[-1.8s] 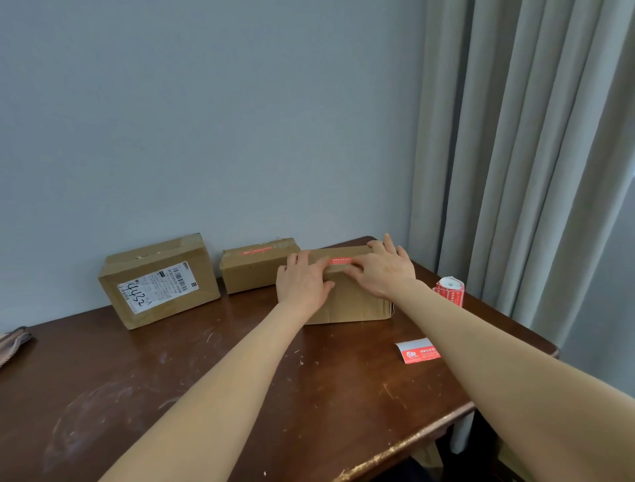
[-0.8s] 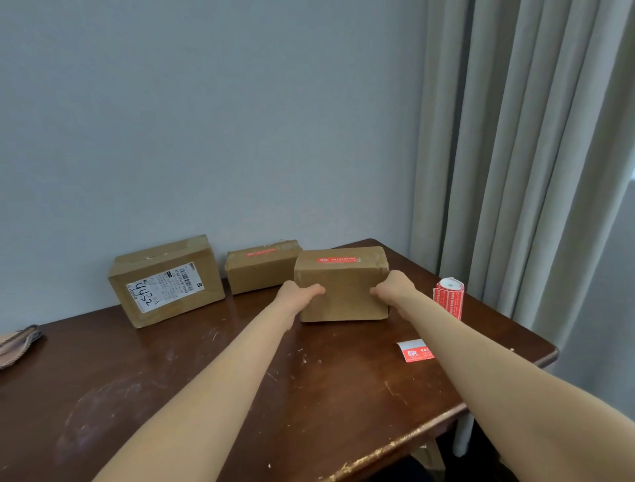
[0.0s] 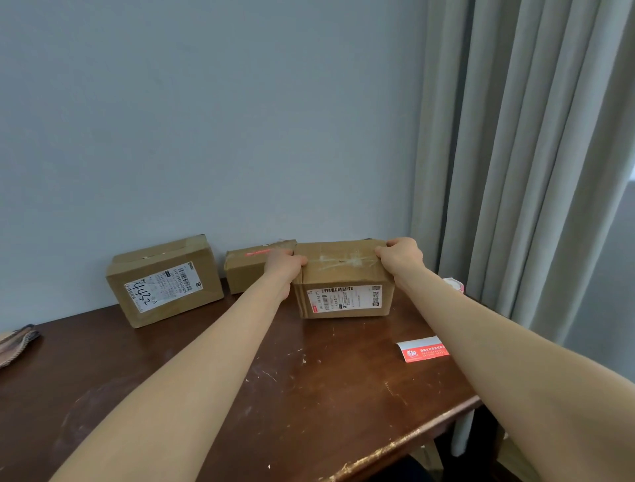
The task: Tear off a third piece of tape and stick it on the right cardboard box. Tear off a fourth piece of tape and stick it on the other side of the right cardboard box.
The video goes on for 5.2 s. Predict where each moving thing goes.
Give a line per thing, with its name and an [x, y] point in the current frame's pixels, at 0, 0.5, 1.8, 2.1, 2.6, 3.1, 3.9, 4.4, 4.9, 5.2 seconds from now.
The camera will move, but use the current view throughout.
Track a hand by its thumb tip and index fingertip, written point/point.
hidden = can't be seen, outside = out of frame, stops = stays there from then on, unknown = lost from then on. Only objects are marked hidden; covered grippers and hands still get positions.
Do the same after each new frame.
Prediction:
red tape sticker: [425, 353] [425, 353] [413, 358] [405, 349] [383, 326] [377, 329] [364, 306] [360, 316] [360, 315] [358, 304]
white backing paper: [421, 345] [421, 345] [410, 352] [399, 344] [378, 317] [385, 323] [355, 321] stops
left hand: [305, 261]/[306, 256] [307, 265]/[291, 256] [404, 346]/[400, 332] [374, 325]/[376, 317] [357, 315]/[362, 311] [362, 315]/[363, 315] [365, 300]/[364, 302] [368, 300]/[367, 299] [358, 297]/[364, 305] [342, 295]/[349, 304]
right hand: [380, 252]/[376, 255] [372, 258]/[370, 265] [406, 348]/[410, 339] [395, 342]/[399, 330] [368, 317]/[374, 310] [367, 306]/[370, 309] [370, 310]/[368, 310] [367, 307]/[364, 308] [368, 310]/[366, 309] [373, 312]/[369, 310]

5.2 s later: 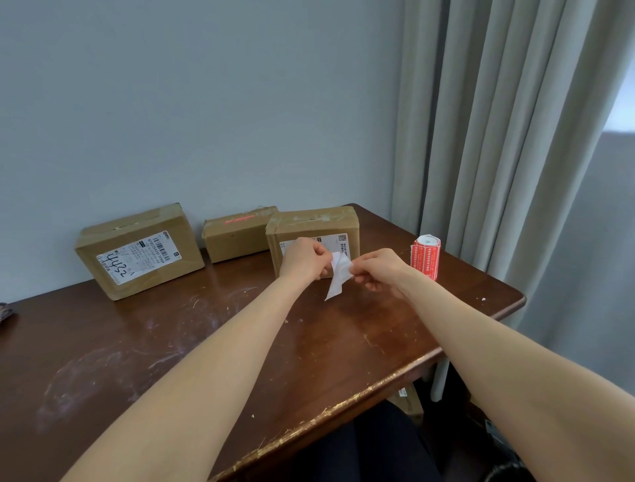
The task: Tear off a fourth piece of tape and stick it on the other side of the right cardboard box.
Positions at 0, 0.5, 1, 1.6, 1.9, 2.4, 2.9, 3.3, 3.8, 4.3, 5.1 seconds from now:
red tape sticker: [336, 262] [318, 251] [321, 245] [330, 218] [330, 217] [327, 207] [317, 201] [319, 191] [320, 186] [313, 192] [311, 215]
white backing paper: [338, 279] [346, 272] [349, 297] stops
left hand: [322, 256]/[329, 263] [297, 242]/[307, 246] [305, 226]/[310, 229] [313, 196]/[317, 197] [303, 200]/[312, 201] [283, 201]/[291, 197] [298, 192]/[296, 197] [300, 175]/[301, 181] [299, 172]/[300, 177] [291, 182]/[293, 187] [296, 212]/[284, 220]
right hand: [353, 271]/[349, 269] [368, 279]/[362, 275] [360, 281]/[367, 279] [336, 226]/[329, 251] [339, 219]/[339, 227] [347, 202]/[350, 213] [337, 195]/[340, 205] [336, 194]/[338, 200] [343, 192]/[348, 196] [330, 191]/[335, 196] [334, 210]/[340, 211]

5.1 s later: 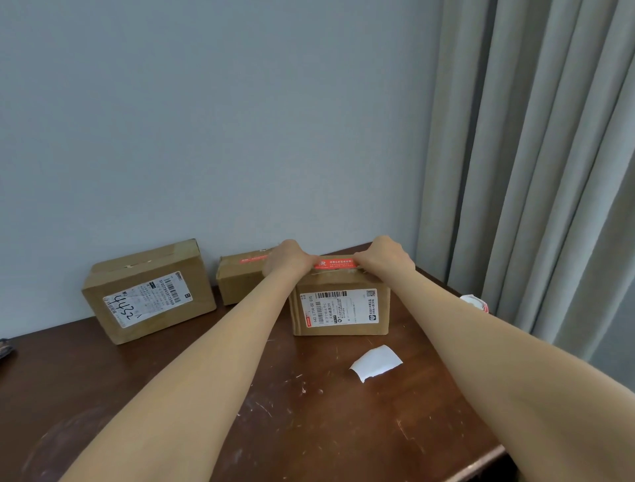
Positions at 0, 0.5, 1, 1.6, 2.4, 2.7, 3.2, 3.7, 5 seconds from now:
left hand: [319, 258]/[305, 265] [317, 261]/[306, 264] [322, 263]/[308, 270] [318, 264]/[304, 266] [314, 269]/[316, 261] [315, 268]/[315, 262] [314, 269]/[316, 256] [316, 272]/[319, 265] [313, 267]/[315, 260]
right hand: [361, 259]/[369, 262] [361, 258]/[366, 262] [368, 262]/[369, 264] [366, 262]/[364, 263] [364, 260]/[357, 260] [365, 262]/[357, 260] [363, 258]/[354, 257] [364, 266]/[351, 267] [367, 263]/[353, 262]

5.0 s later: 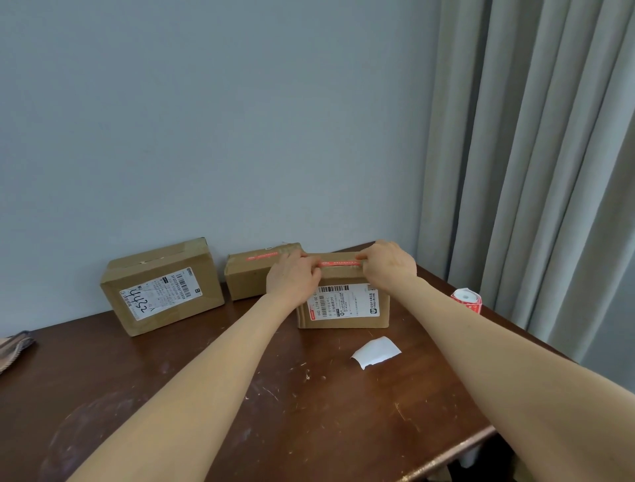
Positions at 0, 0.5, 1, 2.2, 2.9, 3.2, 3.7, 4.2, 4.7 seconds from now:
left hand: [316, 262]/[319, 256] [317, 264]/[321, 263] [316, 262]/[321, 261] [311, 264]/[319, 263] [314, 265]/[326, 264] [327, 266]/[332, 264] [317, 272]/[320, 268] [325, 271]/[327, 260] [318, 269]/[325, 264]
right hand: [368, 259]/[354, 258] [367, 263]/[356, 266] [366, 263]/[361, 263] [367, 266]/[359, 266] [360, 264]/[351, 265] [351, 265]/[351, 262] [355, 266]/[343, 268] [373, 265]/[367, 263] [375, 266]/[368, 262]

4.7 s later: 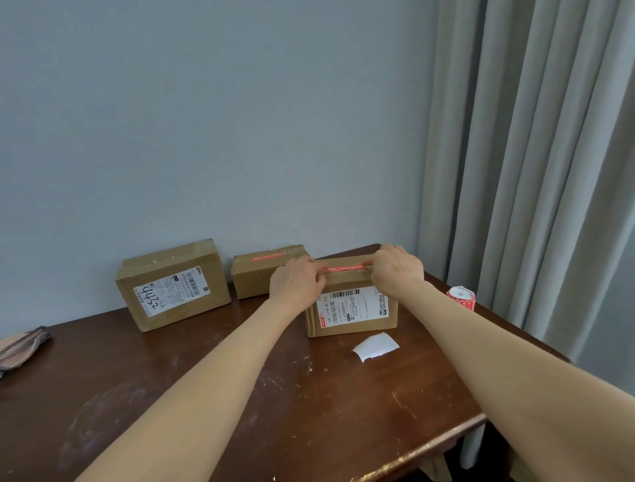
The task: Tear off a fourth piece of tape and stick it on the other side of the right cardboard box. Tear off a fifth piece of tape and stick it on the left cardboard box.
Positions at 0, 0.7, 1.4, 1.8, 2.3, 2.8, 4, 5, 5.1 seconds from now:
medium cardboard box with shipping label: [351, 296] [350, 297] [345, 265] [355, 240] [359, 240] [348, 247] stops
red tape sticker: [346, 268] [347, 269] [338, 275] [350, 263] [355, 218] [345, 227] stops
left hand: [321, 267]/[327, 263] [320, 301]/[302, 293] [307, 235]/[308, 244] [316, 231]/[315, 226] [337, 247]/[333, 232] [341, 253]/[324, 243] [365, 355]/[369, 343] [432, 320]/[441, 325] [461, 328]/[471, 333]
right hand: [375, 265]/[368, 261] [372, 306]/[381, 293] [385, 230]/[395, 246] [380, 226]/[394, 229] [381, 248]/[395, 237] [363, 258]/[377, 244] [376, 349]/[375, 342] [443, 309]/[435, 332] [485, 310]/[469, 337]

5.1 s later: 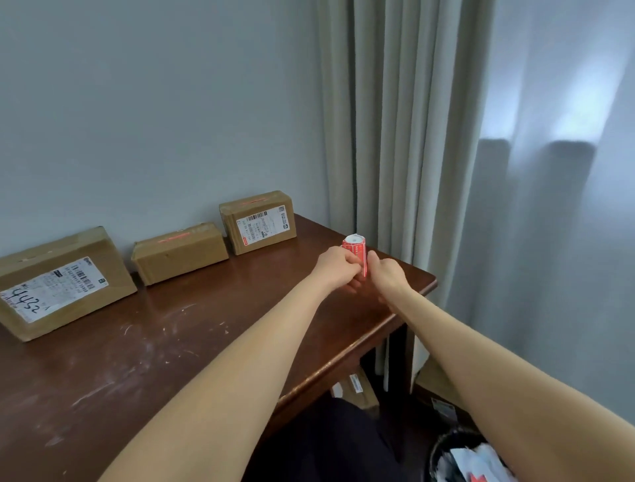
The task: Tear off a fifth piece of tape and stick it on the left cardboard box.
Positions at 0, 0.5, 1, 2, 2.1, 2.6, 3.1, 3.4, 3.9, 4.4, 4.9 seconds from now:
roll of red tape stickers: [355, 254] [355, 254] [355, 254] [355, 254] [355, 254] [355, 254] [351, 256] [331, 253] [323, 257] [324, 260] [324, 264]
left hand: [355, 268]/[364, 270] [469, 347]/[470, 343] [467, 382]/[468, 381] [390, 281]/[398, 278] [369, 272]/[377, 270] [324, 259]/[322, 247] [341, 255]/[337, 243] [323, 250]/[320, 240] [308, 246]/[306, 249] [302, 247]/[300, 249] [310, 246]/[310, 247]
right hand: [373, 250]/[364, 275] [487, 367]/[475, 374] [503, 460]/[500, 461] [411, 261]/[416, 264] [392, 251]/[398, 251] [349, 249]/[365, 217] [342, 252]/[346, 223] [323, 245]/[326, 224] [309, 261]/[307, 223] [311, 264]/[316, 242] [309, 250]/[316, 240]

